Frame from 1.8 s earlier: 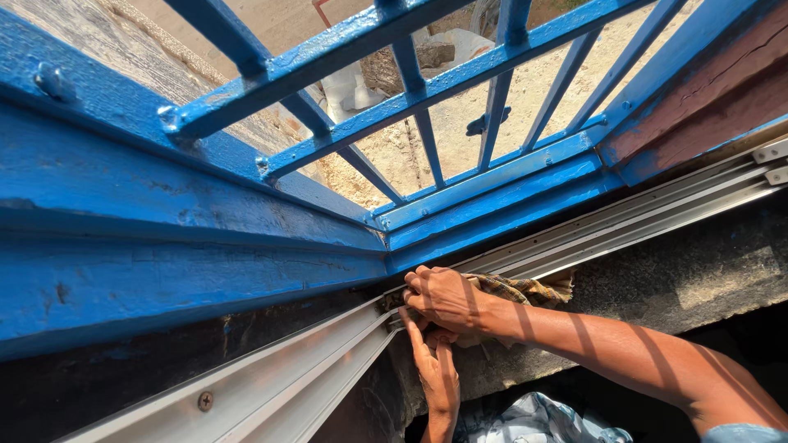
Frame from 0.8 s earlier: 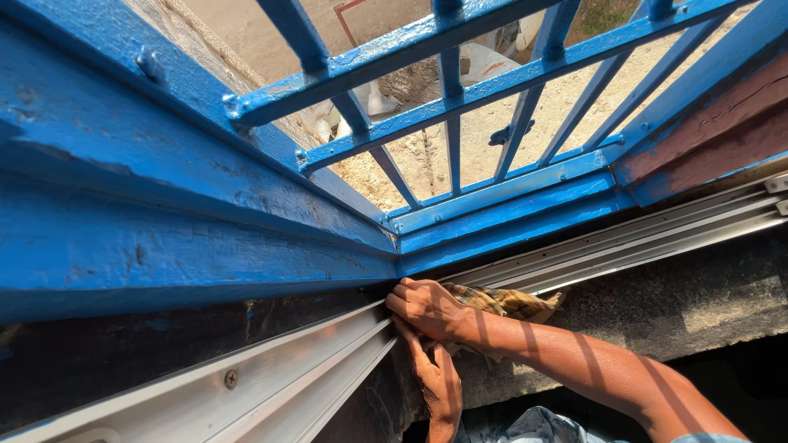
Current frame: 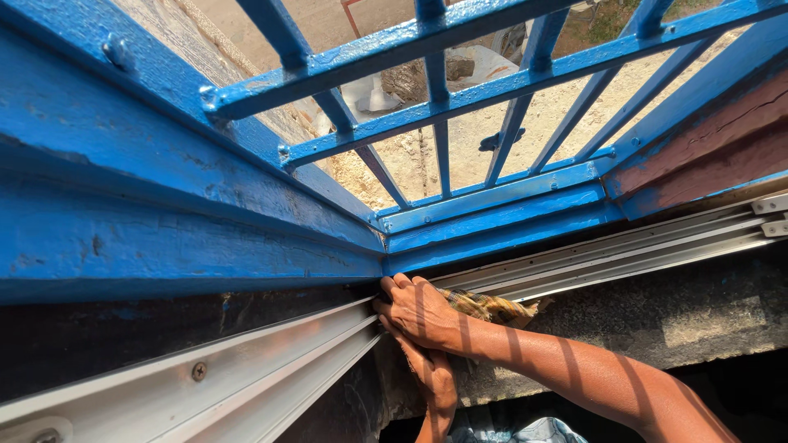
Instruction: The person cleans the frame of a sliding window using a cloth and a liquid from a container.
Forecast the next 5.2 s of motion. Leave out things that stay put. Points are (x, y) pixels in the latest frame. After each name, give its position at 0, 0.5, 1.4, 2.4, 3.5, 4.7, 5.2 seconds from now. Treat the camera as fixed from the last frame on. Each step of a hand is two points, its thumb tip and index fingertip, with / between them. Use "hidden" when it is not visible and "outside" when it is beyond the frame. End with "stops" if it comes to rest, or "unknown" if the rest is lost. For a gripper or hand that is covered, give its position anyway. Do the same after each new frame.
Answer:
yellow plaid cloth: (485, 309) (516, 310) (566, 284) (541, 289) (495, 291) (501, 289) (508, 284)
left hand: (435, 338)/(387, 318) (500, 323)/(461, 280) (450, 288)/(451, 274) (432, 328)/(426, 301) (416, 342)/(383, 316) (419, 340)/(384, 305) (416, 325)/(394, 294)
right hand: (388, 322)/(384, 308) (501, 299)/(498, 265) (477, 308)/(477, 282) (460, 303)/(437, 294) (390, 316)/(385, 308) (414, 330)/(401, 307) (422, 310)/(410, 292)

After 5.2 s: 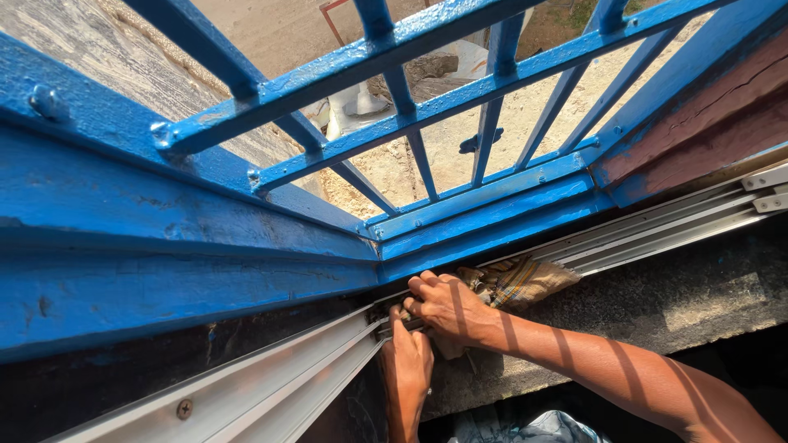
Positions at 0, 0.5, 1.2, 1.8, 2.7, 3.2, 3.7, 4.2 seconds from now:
yellow plaid cloth: (507, 285) (575, 294) (718, 237) (738, 233) (483, 304) (698, 244) (716, 240) (520, 313)
left hand: (417, 333)/(393, 303) (543, 290)/(521, 255) (610, 278)/(622, 231) (717, 235)/(732, 187) (423, 324)/(417, 298) (650, 260)/(666, 223) (681, 237)/(698, 211) (468, 345)/(437, 308)
right hand: (423, 318)/(409, 301) (555, 262)/(545, 255) (630, 263)/(626, 237) (747, 211)/(747, 202) (435, 324)/(434, 310) (693, 241)/(691, 219) (707, 239)/(709, 213) (453, 319)/(446, 302)

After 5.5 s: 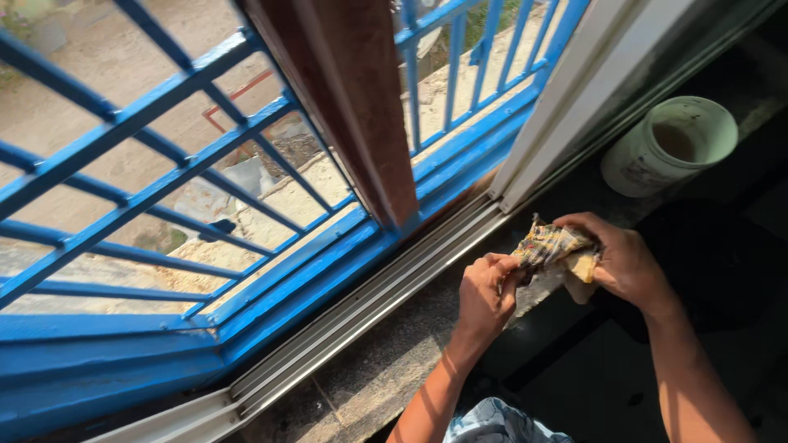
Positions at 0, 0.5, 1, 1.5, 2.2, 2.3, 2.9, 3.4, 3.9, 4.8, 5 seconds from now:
yellow plaid cloth: (558, 252) (604, 275) (668, 287) (646, 250) (519, 293) (513, 294) (481, 274) (485, 299) (494, 289) (492, 293) (496, 285)
left hand: (516, 275)/(517, 263) (573, 272)/(573, 266) (603, 289)/(589, 243) (551, 267)/(571, 249) (466, 283)/(471, 264) (459, 306)/(464, 267) (455, 284)/(455, 262) (473, 259)/(475, 230) (475, 245)/(479, 226) (472, 240)/(473, 228) (473, 253)/(475, 229)
right hand: (568, 262)/(555, 229) (645, 274)/(642, 262) (695, 282)/(670, 274) (738, 224)/(734, 215) (562, 288)/(552, 263) (553, 276)/(546, 257) (493, 233)/(487, 220) (489, 235)/(489, 228) (500, 230)/(494, 218) stops

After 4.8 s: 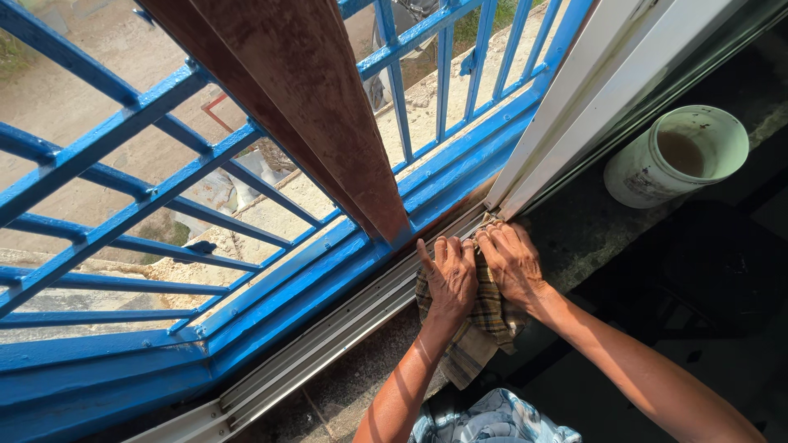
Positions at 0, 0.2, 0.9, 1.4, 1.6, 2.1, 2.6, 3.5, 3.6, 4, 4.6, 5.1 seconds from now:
yellow plaid cloth: (480, 314) (484, 307) (411, 352) (309, 429) (300, 424) (270, 437) outside (296, 405) (277, 418) (280, 435) outside (246, 442)
left hand: (461, 258)/(463, 244) (461, 272)/(463, 247) (374, 351)/(377, 318) (269, 433)/(267, 406) outside outside outside (260, 436)/(253, 421) outside/(243, 431) (263, 433)/(251, 404) (241, 428)/(236, 420) outside
right hand: (487, 252)/(479, 229) (486, 248)/(481, 230) (420, 303)/(400, 292) (307, 396)/(288, 385) (251, 436)/(234, 426) outside outside (334, 355)/(317, 351) (318, 376)/(296, 373) (288, 424)/(257, 403) (277, 410)/(247, 414) outside

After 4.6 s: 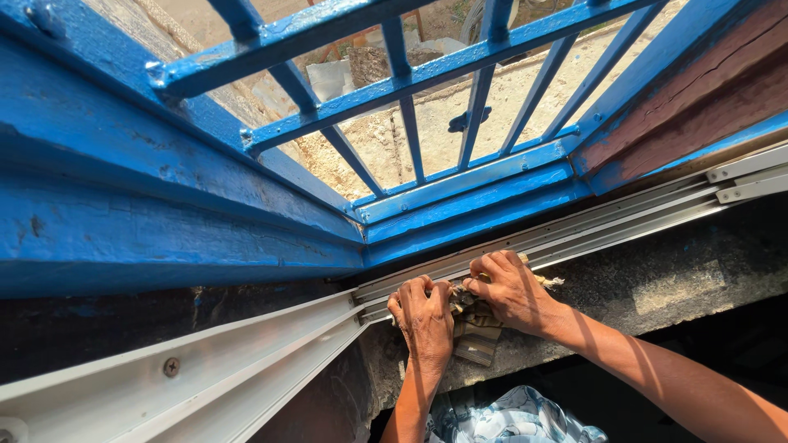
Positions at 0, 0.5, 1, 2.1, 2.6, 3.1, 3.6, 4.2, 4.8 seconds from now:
yellow plaid cloth: (474, 317) (446, 308) (448, 318) (592, 267) (697, 249) (591, 294) (423, 341) (450, 344) (711, 259)
left hand: (448, 293)/(446, 284) (399, 347)/(367, 323) (430, 337)/(422, 302) (633, 275)/(639, 232) (706, 246)/(724, 213) (551, 309)/(567, 273) (422, 360)/(393, 327) (430, 339)/(418, 308) (677, 263)/(685, 225)
right hand: (483, 293)/(465, 282) (390, 332)/(376, 318) (466, 318)/(452, 293) (701, 229)/(699, 212) (753, 211)/(757, 190) (622, 254)/(629, 245) (423, 315)/(420, 310) (459, 328)/(447, 306) (747, 244)/(742, 224)

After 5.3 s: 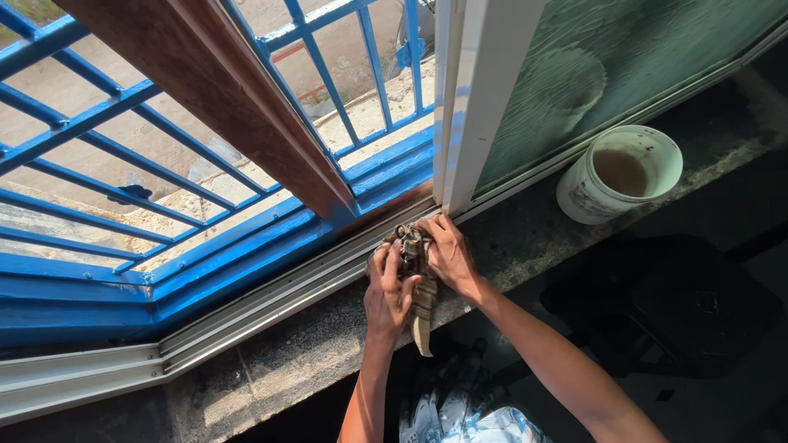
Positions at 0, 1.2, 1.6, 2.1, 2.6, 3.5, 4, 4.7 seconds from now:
yellow plaid cloth: (415, 265) (626, 322) (753, 368) outside (661, 114) (585, 188) (731, 62) (617, 146)
left hand: (418, 278)/(395, 242) (569, 330)/(583, 321) (677, 346)/(681, 335) (720, 213)/(700, 185) (608, 128)/(627, 107) (588, 114)/(604, 103) (588, 112)/(602, 104) (587, 118)/(606, 108)
right hand: (434, 242)/(421, 224) (680, 353)/(683, 339) outside outside (707, 93)/(710, 81) (592, 185)/(579, 183) (774, 45)/(768, 18) (637, 149)/(624, 144)

